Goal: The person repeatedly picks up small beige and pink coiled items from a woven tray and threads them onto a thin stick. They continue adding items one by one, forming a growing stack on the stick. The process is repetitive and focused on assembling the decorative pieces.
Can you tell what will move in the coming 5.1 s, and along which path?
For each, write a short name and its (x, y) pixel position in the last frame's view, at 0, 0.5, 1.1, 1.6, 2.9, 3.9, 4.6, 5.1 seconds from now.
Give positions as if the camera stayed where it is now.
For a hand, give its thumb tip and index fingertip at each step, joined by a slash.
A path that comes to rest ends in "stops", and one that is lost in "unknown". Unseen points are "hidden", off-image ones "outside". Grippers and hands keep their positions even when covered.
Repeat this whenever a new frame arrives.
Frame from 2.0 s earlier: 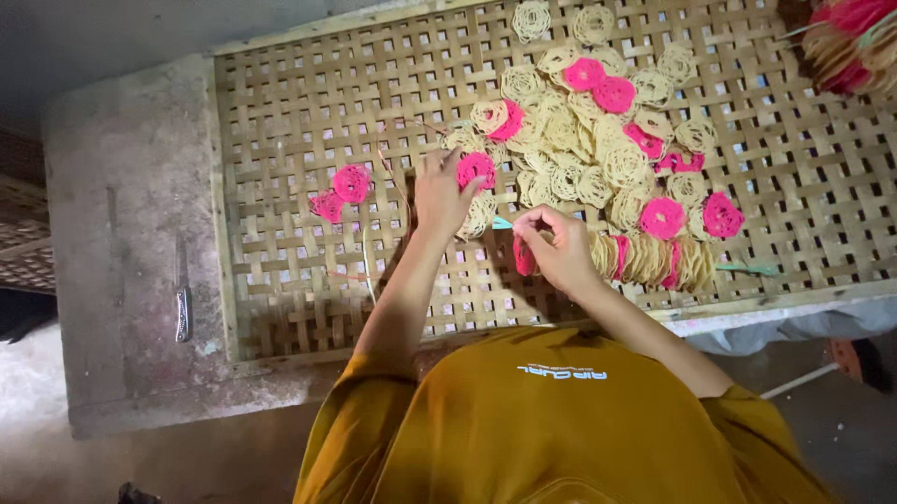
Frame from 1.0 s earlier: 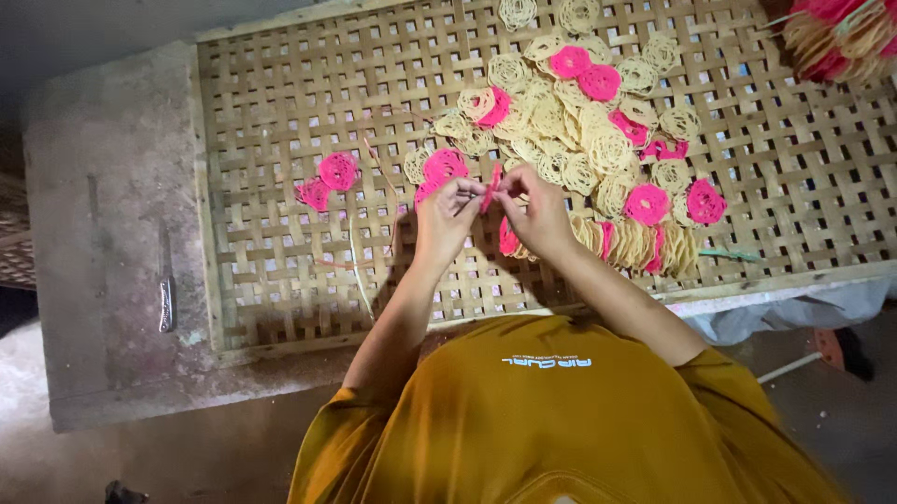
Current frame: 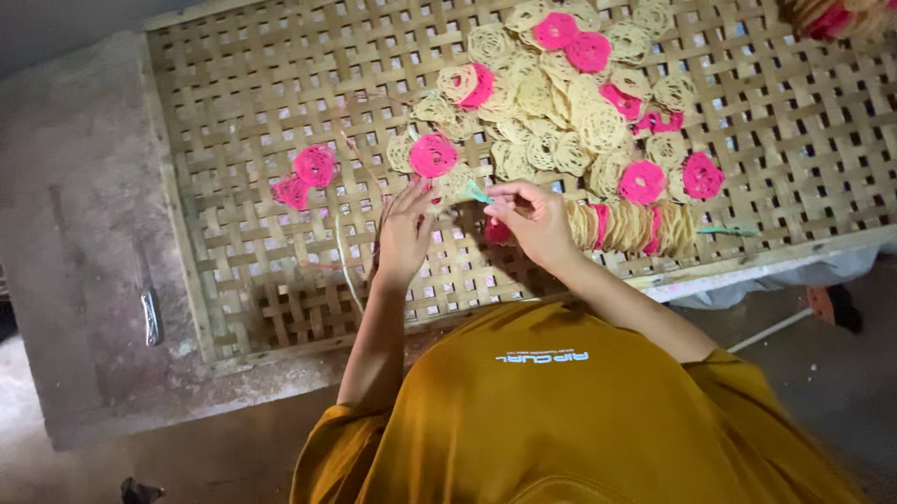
beige coiled disc: hidden (455, 183) (475, 207) (496, 217) hidden hidden hidden hidden
beige coiled disc: (453, 185) (453, 185) (453, 185) hidden (490, 172) (496, 197) hidden hidden
beige coiled disc: (457, 81) (457, 81) (457, 81) (457, 81) (457, 81) hidden (476, 92) (467, 157)
left hand: (428, 215)/(431, 185) (457, 207)/(456, 186) (457, 210)/(466, 201) (477, 160)/(490, 134) (479, 172)/(488, 164) (485, 103)/(489, 95) (464, 97)/(466, 91) (452, 164)/(451, 159)
right hand: (492, 207)/(487, 193) (475, 198)/(475, 190) (481, 207)/(469, 179) (495, 210)/(489, 210) (496, 169)/(499, 168) (510, 184)/(502, 181) (508, 168)/(505, 165) (482, 166)/(483, 162)

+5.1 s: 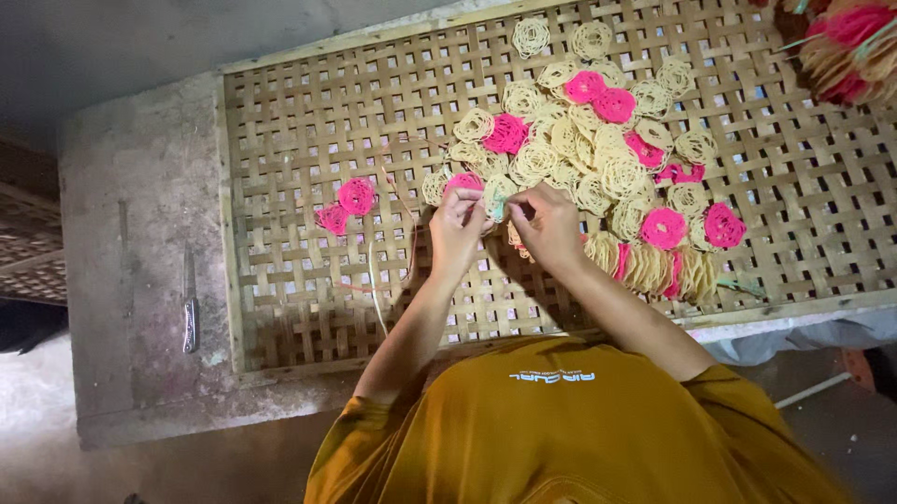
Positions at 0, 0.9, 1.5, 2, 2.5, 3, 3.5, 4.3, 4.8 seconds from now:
beige coiled disc: (498, 197) (501, 209) (453, 218) (453, 218) (453, 218) (453, 218) (453, 218) (471, 217) (485, 223)
left hand: (482, 203)/(482, 198) (495, 220)/(490, 188) (482, 225)/(483, 217) (494, 234)/(497, 225) (493, 226)/(499, 219) (503, 235)/(507, 226) (508, 253)/(507, 247) (455, 222)/(455, 218) (474, 225)/(473, 229)
right hand: (510, 206)/(512, 203) (518, 212)/(514, 206) (516, 230)/(512, 225) (512, 235)/(510, 232) (506, 240)/(501, 196) (511, 229)/(510, 226) (520, 251)/(512, 245) (496, 233)/(493, 229) (501, 230)/(499, 225)

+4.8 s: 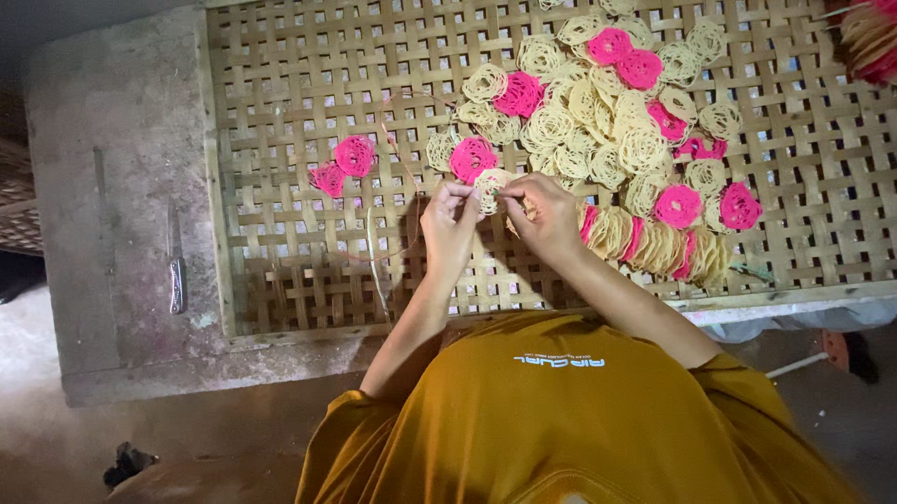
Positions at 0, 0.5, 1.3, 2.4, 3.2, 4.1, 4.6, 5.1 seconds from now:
beige coiled disc: (492, 190) (496, 190) (488, 196) (483, 189) (491, 195) (506, 205) (529, 213) (531, 214)
left hand: (478, 192)/(476, 196) (484, 195)/(479, 196) (489, 203)/(488, 182) (483, 194)/(487, 184) (487, 198)/(490, 176) (494, 204)/(502, 188) (506, 198)/(515, 189) (545, 141)/(541, 106)
right hand: (506, 199)/(504, 194) (507, 199)/(504, 192) (511, 198)/(510, 192) (498, 209)/(498, 201) (507, 205)/(505, 197) (516, 204)/(520, 175) (532, 209)/(537, 182) (556, 196)/(550, 192)

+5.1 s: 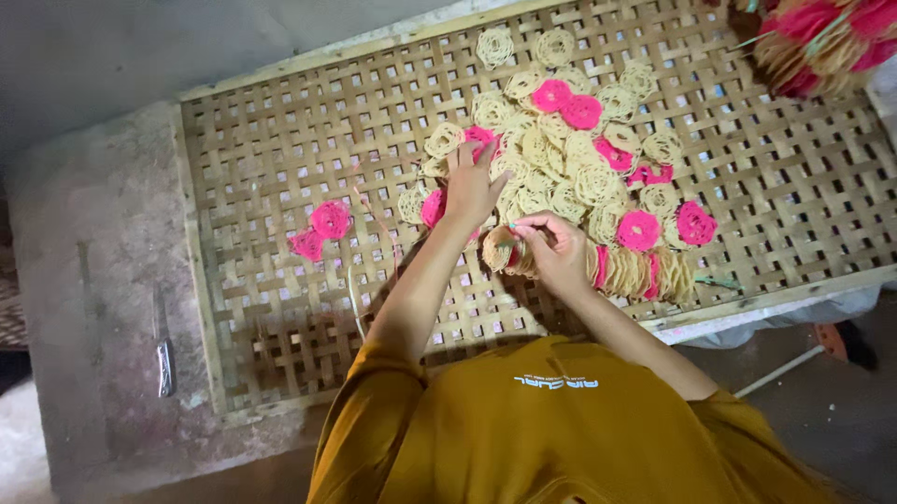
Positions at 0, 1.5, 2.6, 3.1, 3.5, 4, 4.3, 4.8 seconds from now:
beige coiled disc: (444, 140) (444, 140) (470, 196) (497, 226) (488, 228) (494, 240) hidden hidden
left hand: (506, 178)/(497, 148) (483, 220)/(489, 211) (474, 207)/(475, 194) (474, 224)/(482, 214) (472, 215)/(480, 204) (492, 207)/(490, 196) (461, 202)/(479, 171) (453, 188)/(459, 178)
right hand: (522, 228)/(517, 226) (484, 232)/(489, 209) (487, 203)/(484, 195) (497, 221)/(497, 217) (502, 219)/(496, 213) (500, 211)/(500, 206) (515, 207)/(512, 206) (500, 206)/(498, 204)

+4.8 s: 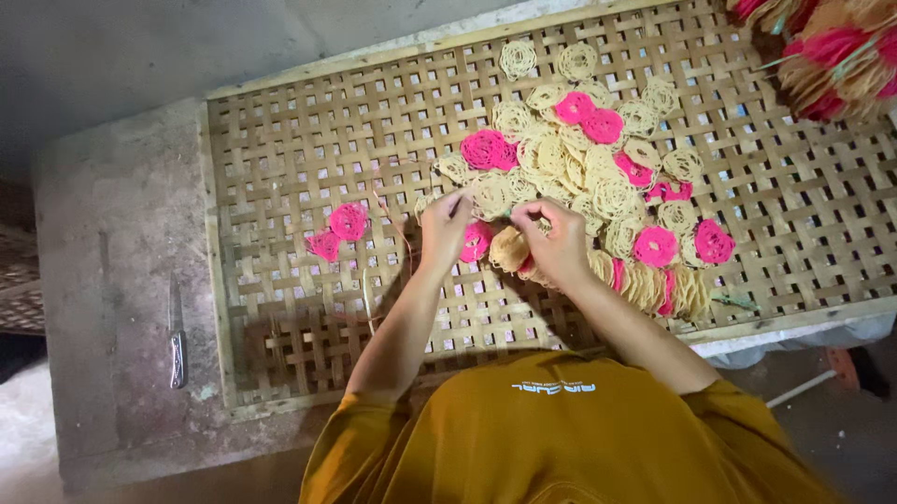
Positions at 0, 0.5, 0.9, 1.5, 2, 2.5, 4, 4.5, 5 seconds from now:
beige coiled disc: (491, 196) (502, 218) (504, 242) (505, 253) hidden hidden hidden hidden hidden
beige coiled disc: hidden hidden hidden hidden (503, 186) (504, 208) (508, 257) hidden hidden
beige coiled disc: hidden hidden hidden hidden hidden hidden hidden (493, 196) (496, 219)
left hand: (470, 196)/(476, 186) (492, 220)/(497, 210) (479, 226)/(483, 221) (500, 211)/(515, 183) (489, 194)/(493, 181) (490, 222)/(493, 207) (536, 161)/(546, 152) (472, 200)/(476, 196) (485, 221)/(492, 214)
right hand: (516, 216)/(515, 214) (517, 216)/(510, 210) (525, 220)/(523, 198) (525, 242)/(521, 238) (526, 219)/(518, 213) (509, 211)/(515, 208) (528, 245)/(518, 237) (503, 207)/(504, 202) (501, 219)/(507, 216)

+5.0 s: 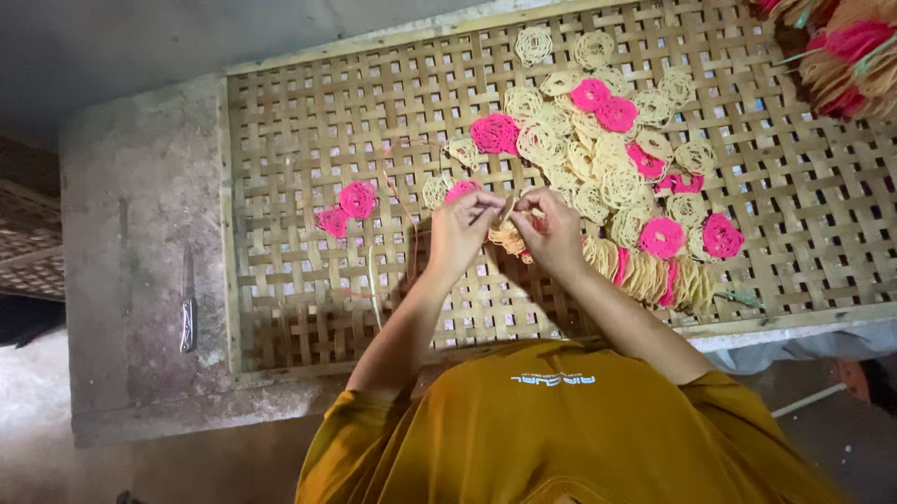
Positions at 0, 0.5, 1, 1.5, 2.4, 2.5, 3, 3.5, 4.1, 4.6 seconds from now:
beige coiled disc: (507, 209) (510, 232) (509, 231) hidden hidden hidden hidden hidden hidden hidden
pink coiled disc: (464, 196) (468, 199) (471, 202) (480, 211) (504, 224) (508, 226) (503, 228) (500, 227) hidden hidden
pink coiled disc: (481, 231) (481, 231) (481, 231) (481, 231) (481, 231) (481, 231) (481, 194) (487, 199) (492, 210) (491, 229)
left hand: (496, 210)/(504, 203) (495, 208)/(491, 206) (480, 237)/(469, 212) (478, 216)/(477, 194) (493, 215)/(498, 208) (493, 216)/(498, 210) (466, 208)/(475, 192) (474, 208)/(478, 196) (476, 211)/(488, 201) (488, 223)/(493, 211)
right hand: (513, 210)/(519, 207) (502, 211)/(509, 206) (515, 218)/(515, 215) (496, 220)/(499, 214) (524, 210)/(521, 197) (502, 222)/(509, 199) (515, 212)/(514, 210) (505, 211)/(506, 208) (509, 211)/(504, 209) (498, 232)/(498, 206)

